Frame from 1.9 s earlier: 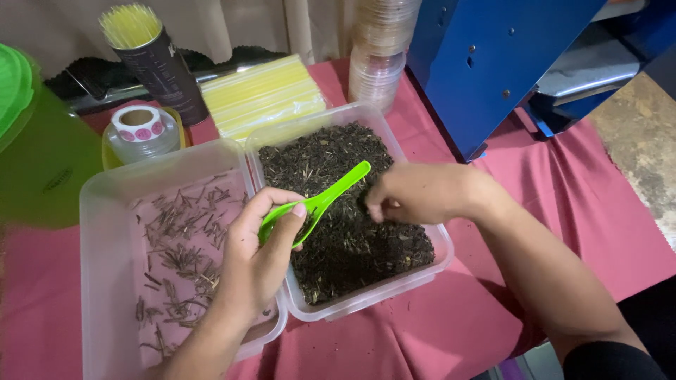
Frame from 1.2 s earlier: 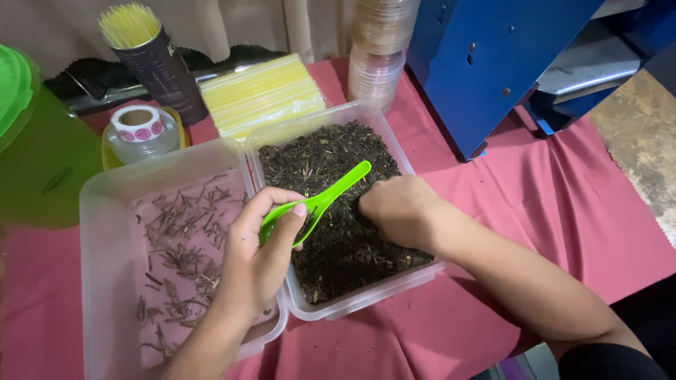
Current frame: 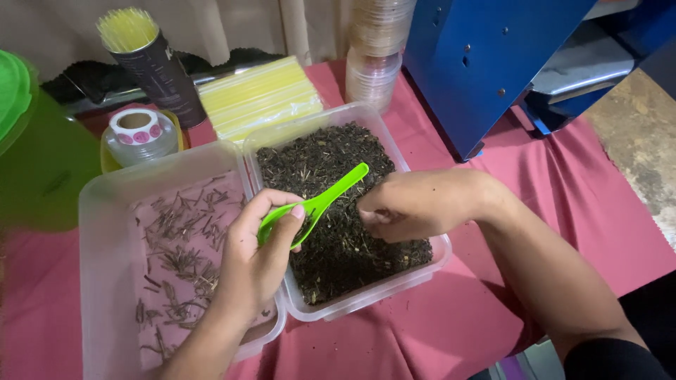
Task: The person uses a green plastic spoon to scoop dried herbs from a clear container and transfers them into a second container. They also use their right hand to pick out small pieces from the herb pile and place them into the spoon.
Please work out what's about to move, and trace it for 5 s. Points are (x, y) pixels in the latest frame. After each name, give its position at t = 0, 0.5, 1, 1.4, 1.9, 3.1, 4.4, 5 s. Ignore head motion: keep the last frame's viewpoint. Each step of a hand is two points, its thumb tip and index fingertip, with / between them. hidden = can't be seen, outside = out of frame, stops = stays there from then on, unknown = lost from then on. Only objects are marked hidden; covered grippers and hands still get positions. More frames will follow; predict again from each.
green plastic spoon: (314, 206) (315, 206) (316, 206) (316, 207) (316, 208) (327, 216) (316, 205) (317, 207)
left hand: (300, 210)/(309, 207) (300, 211)/(309, 207) (302, 211)/(309, 208) (302, 210)/(310, 207) (303, 210)/(309, 207) (319, 216)/(317, 223) (302, 214)/(307, 207) (303, 215)/(309, 209)
right hand: (379, 232)/(384, 228) (392, 224)/(393, 223) (384, 233)/(388, 231) (363, 243)/(358, 244) (356, 236)/(365, 233) (399, 180)/(410, 188) (383, 237)/(379, 237) (375, 236)/(378, 242)

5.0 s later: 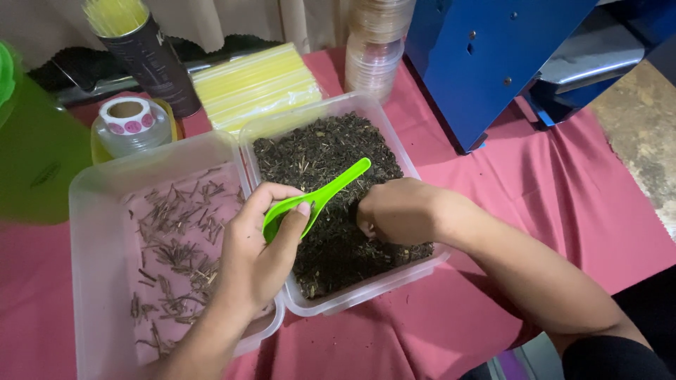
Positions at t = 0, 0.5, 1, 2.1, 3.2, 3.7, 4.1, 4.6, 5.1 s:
green plastic spoon: (316, 199) (317, 199) (317, 199) (323, 202) (323, 201) (320, 202) (318, 201) (316, 205) (309, 213)
right hand: (375, 230)/(378, 235) (370, 232)/(371, 244) (395, 230)/(399, 221) (387, 169)/(384, 172) (375, 175)/(377, 172) (372, 179)/(374, 174) (373, 182)/(358, 177) (349, 204)/(332, 201) (349, 213)/(336, 224)

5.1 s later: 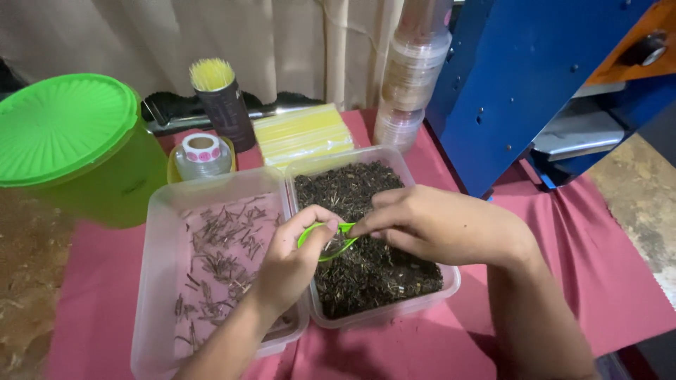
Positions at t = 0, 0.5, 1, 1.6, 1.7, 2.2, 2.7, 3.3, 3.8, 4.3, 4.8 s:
green plastic spoon: (343, 232) (317, 207) (330, 187) (376, 213) (385, 221) (405, 248) (398, 233) (389, 211) (392, 220) (389, 216) (386, 217)
small bunch of dried herb stems: (334, 244) (294, 218) (300, 200) (327, 236) (332, 243) (363, 283) (358, 243) (348, 221) (356, 250) (354, 245) (354, 243)
left hand: (329, 221)/(343, 226) (295, 181)/(306, 198) (326, 240)/(330, 170) (360, 259)/(388, 209) (357, 260)/(396, 219) (375, 301)/(409, 242) (357, 270)/(401, 240) (339, 238)/(391, 211) (371, 274)/(398, 223) (372, 269)/(393, 220) (374, 267)/(390, 220)
right hand: (377, 232)/(365, 241) (341, 217)/(326, 212) (358, 192)/(347, 189) (416, 211)/(404, 212) (428, 220)/(414, 218) (458, 240)/(442, 242) (442, 230)/(430, 232) (432, 212)/(420, 216) (430, 213)/(420, 218) (421, 207)/(412, 208) (418, 205)/(410, 210)

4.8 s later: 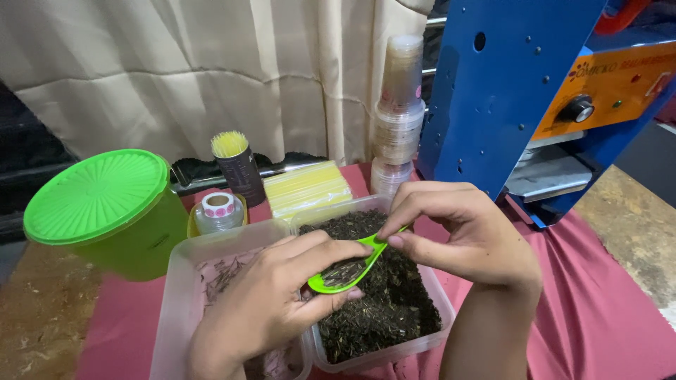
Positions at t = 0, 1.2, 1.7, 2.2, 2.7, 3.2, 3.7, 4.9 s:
green plastic spoon: (367, 251) (280, 270) (281, 264) (295, 253) (296, 255) (275, 260) (259, 269) (224, 244)
small bunch of dried herb stems: (341, 273) (265, 284) (265, 275) (275, 265) (272, 265) (254, 268) (238, 281) (205, 257)
left hand: (360, 294)/(372, 254) (195, 268)/(169, 289) (176, 280)/(164, 293) stops
right hand: (387, 240)/(384, 244) (297, 265)/(291, 265) (293, 263)/(292, 263) (310, 256)/(306, 255) (312, 252)/(304, 254) (301, 255)/(290, 254) (281, 259)/(268, 260) (228, 238)/(228, 239)

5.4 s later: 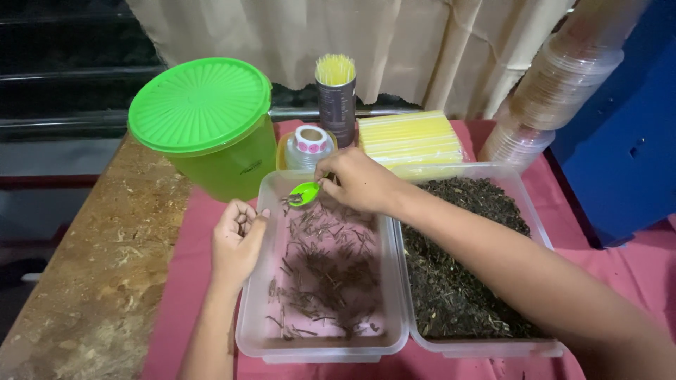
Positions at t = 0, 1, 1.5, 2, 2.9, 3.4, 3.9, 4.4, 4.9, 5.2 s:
green plastic spoon: (314, 189) (312, 204) (305, 224) (305, 219) (307, 237) (325, 274) (343, 283) (353, 281) (350, 281) (374, 224)
small bunch of dried herb stems: (294, 198) (292, 215) (287, 234) (288, 229) (290, 250) (307, 279) (320, 293) (333, 290) hidden hidden
right hand: (322, 184)/(319, 184) (323, 200)/(317, 201) (311, 219)/(310, 219) (312, 216)/(310, 214) (318, 233)/(316, 235) (332, 282)/(345, 287) (357, 293)/(350, 293) (360, 299)/(359, 292) (366, 312)/(364, 306) (401, 238)/(392, 230)

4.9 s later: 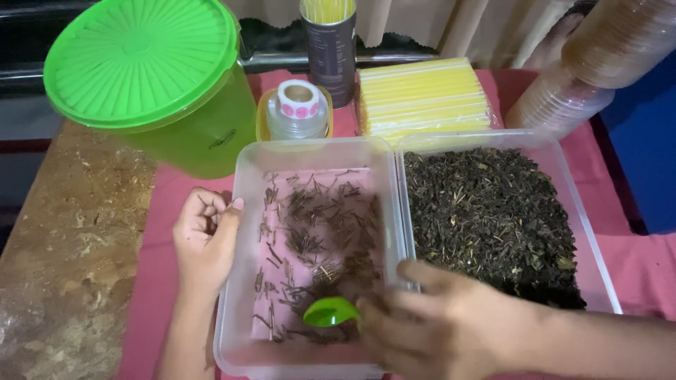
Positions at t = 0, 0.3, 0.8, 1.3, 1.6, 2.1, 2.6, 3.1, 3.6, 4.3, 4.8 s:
green plastic spoon: (349, 309) (383, 246) (556, 233) outside outside outside outside (625, 297) (595, 281) (593, 272) (583, 265)
left hand: (237, 203)/(225, 218) (236, 204)/(227, 219) (240, 194)/(229, 211) (223, 223)/(216, 237) (263, 185)/(249, 207) (474, 231)/(412, 266) outside/(629, 246) (606, 361)/(579, 246) (570, 336)/(560, 237) (578, 329)/(554, 240) (565, 317)/(546, 228)
right hand: (369, 355)/(366, 343) (421, 270)/(408, 256) (601, 275)/(587, 252) outside outside outside outside (619, 329)/(600, 248) (463, 292)/(462, 291) (480, 279)/(463, 281) (480, 283)/(467, 290)

